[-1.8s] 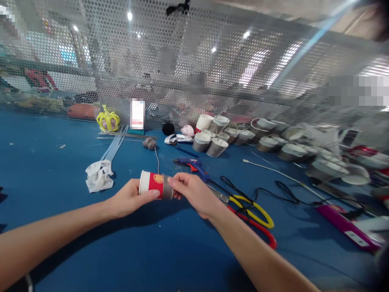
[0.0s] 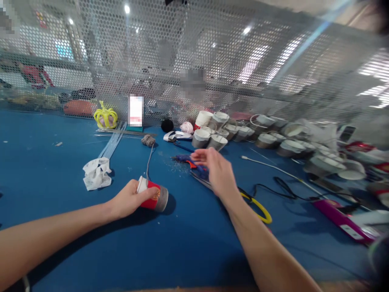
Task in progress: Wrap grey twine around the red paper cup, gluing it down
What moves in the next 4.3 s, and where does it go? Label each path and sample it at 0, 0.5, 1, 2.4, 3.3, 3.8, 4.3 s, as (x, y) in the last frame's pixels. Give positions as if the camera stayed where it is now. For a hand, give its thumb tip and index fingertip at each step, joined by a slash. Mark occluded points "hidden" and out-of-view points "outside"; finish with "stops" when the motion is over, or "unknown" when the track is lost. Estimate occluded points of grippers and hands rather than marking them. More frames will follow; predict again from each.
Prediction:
red paper cup partly wrapped in grey twine: (153, 195) (152, 192) (150, 187) stops
blue hot glue gun: (191, 161) (192, 160) (197, 166) (191, 190) (191, 188) (191, 185) (194, 188)
left hand: (159, 189)/(149, 200) (159, 189)/(148, 202) (155, 184)/(145, 195) (155, 180)/(156, 191) (154, 182)/(154, 192) (153, 186)/(145, 199) (154, 188)/(145, 201)
right hand: (209, 147)/(194, 153) (195, 166)/(197, 162) (188, 178)/(185, 178) (186, 198)/(203, 208) (186, 196)/(203, 207) (186, 193)/(199, 205) (188, 195)/(206, 211)

